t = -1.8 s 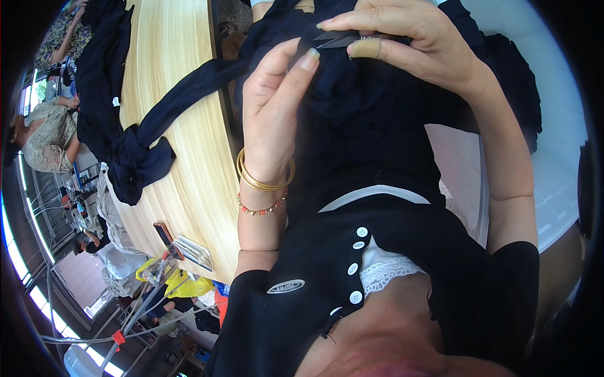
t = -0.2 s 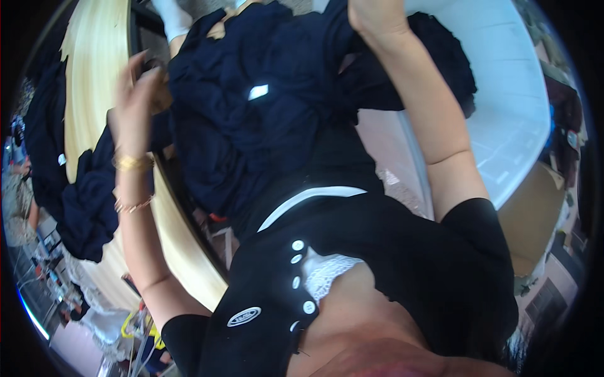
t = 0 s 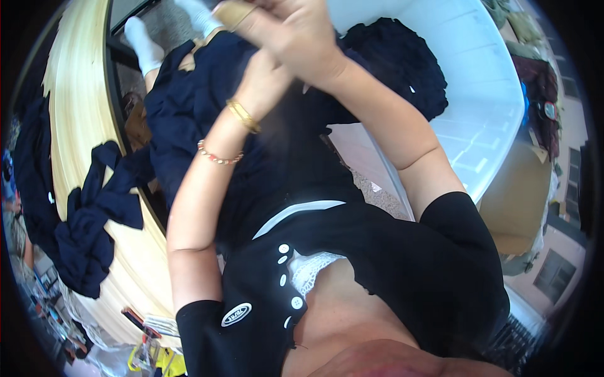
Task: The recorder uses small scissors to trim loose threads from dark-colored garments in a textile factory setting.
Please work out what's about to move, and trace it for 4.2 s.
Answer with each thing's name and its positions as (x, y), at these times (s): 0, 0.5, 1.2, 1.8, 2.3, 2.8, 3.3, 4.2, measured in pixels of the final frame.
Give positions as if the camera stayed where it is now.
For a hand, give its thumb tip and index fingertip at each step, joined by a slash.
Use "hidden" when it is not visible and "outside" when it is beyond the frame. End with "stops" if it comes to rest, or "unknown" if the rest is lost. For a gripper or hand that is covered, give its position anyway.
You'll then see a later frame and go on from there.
small black thread snips: hidden outside outside outside (265, 8) hidden hidden hidden
navy long-sleeved garment: (222, 94) (243, 108) (227, 127) (207, 133) (224, 145) (216, 140) (255, 143) (258, 140)
left hand: (297, 47)/(284, 21) (116, 116)/(129, 80) (128, 181)/(125, 173) (162, 182)/(161, 172) (186, 138)/(169, 126) (253, 217)/(251, 208) (249, 110)/(224, 92) (278, 190)/(277, 179)
right hand: (218, 18)/outside (219, 18)/outside outside outside outside (250, 6)/(241, 0) (238, 29)/(231, 22) (253, 39)/(254, 25)

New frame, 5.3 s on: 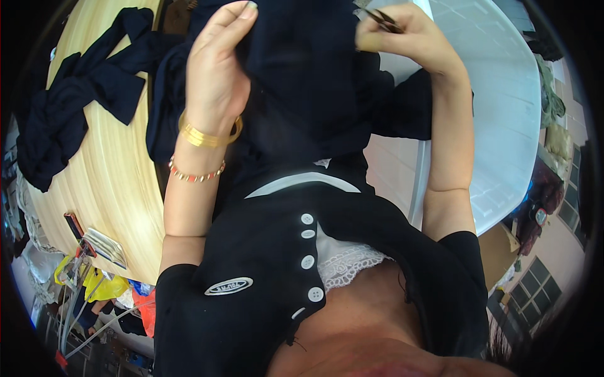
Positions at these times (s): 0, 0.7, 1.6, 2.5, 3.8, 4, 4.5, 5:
small black thread snips: (383, 20) (338, 13) (335, 16) (395, 9) (317, 24) (339, 25) (312, 48) (292, 64)
navy long-sleeved garment: (302, 66) (292, 54) (292, 59) (320, 60) (306, 80) (315, 86) (303, 101) (291, 102)
left hand: (240, 16)/(247, 1) (257, 12)/(266, 5) (250, 22)/(257, 10) (284, 45)/(296, 31) (274, 48)/(285, 34) (293, 64)/(301, 51) (264, 75)/(277, 67) (263, 74)/(278, 67)
right hand: (366, 43)/(367, 45) (326, 29)/outside (331, 31)/outside (371, 15)/(382, 17) (309, 44)/(296, 15) (316, 36)/(337, 36) (307, 63)/(293, 39) (294, 72)/(279, 54)

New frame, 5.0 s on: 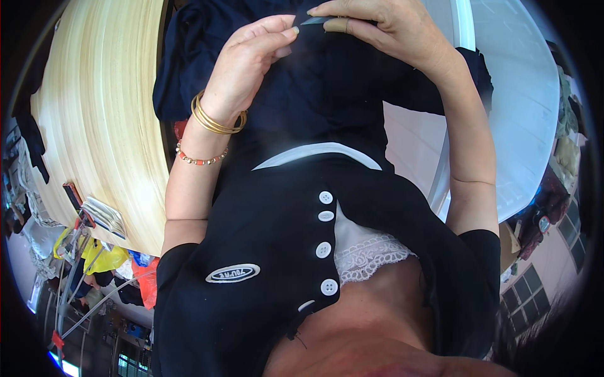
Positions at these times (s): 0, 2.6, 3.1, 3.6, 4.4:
navy long-sleeved garment: (316, 66) hidden hidden (84, 36) (84, 36)
navy long-sleeved garment: hidden (373, 50) (373, 50) (373, 50) (387, 9)

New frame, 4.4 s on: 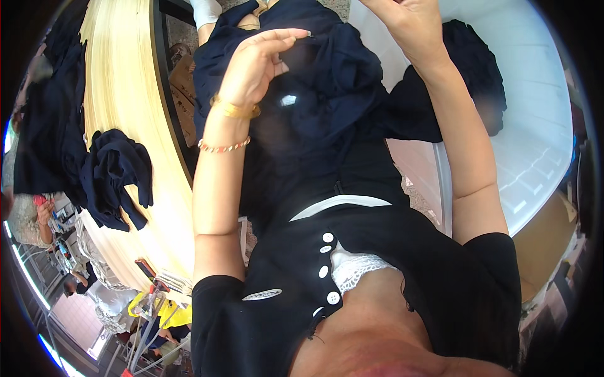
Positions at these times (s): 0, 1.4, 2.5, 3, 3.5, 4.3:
small black thread snips: hidden (302, 53) (297, 68) (314, 56) (325, 41) (292, 62)
navy long-sleeved garment: (321, 80) (249, 106) (240, 125) (228, 138) (218, 122) (237, 120)
left hand: (292, 41)/(305, 36) (254, 86)/(262, 75) (266, 85)/(276, 72) (279, 81)/(289, 70) (248, 92)/(254, 72) (254, 87)/(263, 67)
right hand: outside (304, 72)/(278, 45) (305, 81)/(276, 60) (292, 79)/(301, 65) (303, 64)/(283, 35) (288, 70)/(263, 51)

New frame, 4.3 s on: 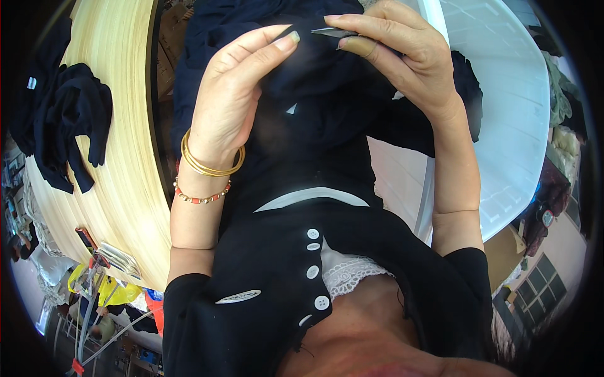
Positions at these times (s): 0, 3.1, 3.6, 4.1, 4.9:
navy long-sleeved garment: (316, 66) (52, 70) (42, 116) stops
navy long-sleeved garment: hidden (242, 82) (245, 101) (267, 105) (277, 89)
left hand: (285, 43)/(300, 26) (62, 99)/(54, 86) (218, 149)/(215, 127) (214, 74)/(195, 59) (236, 64)/(227, 62)

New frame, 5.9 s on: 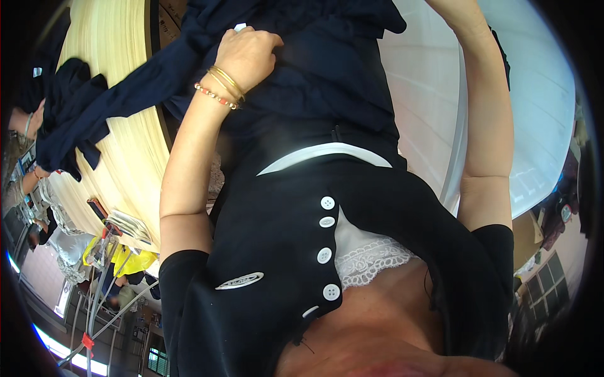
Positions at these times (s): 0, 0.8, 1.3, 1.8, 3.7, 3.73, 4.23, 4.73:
navy long-sleeved garment: (307, 66) (332, 22) (312, 10) (305, 19) (301, 38) (300, 39) (303, 40) (312, 41)
left hand: (267, 51)/(275, 40) (336, 19)/outside outside outside outside outside (259, 5)/outside (283, 17)/(294, 9)
right hand: outside outside outside outside (332, 9)/outside (332, 9)/outside (327, 12)/outside outside

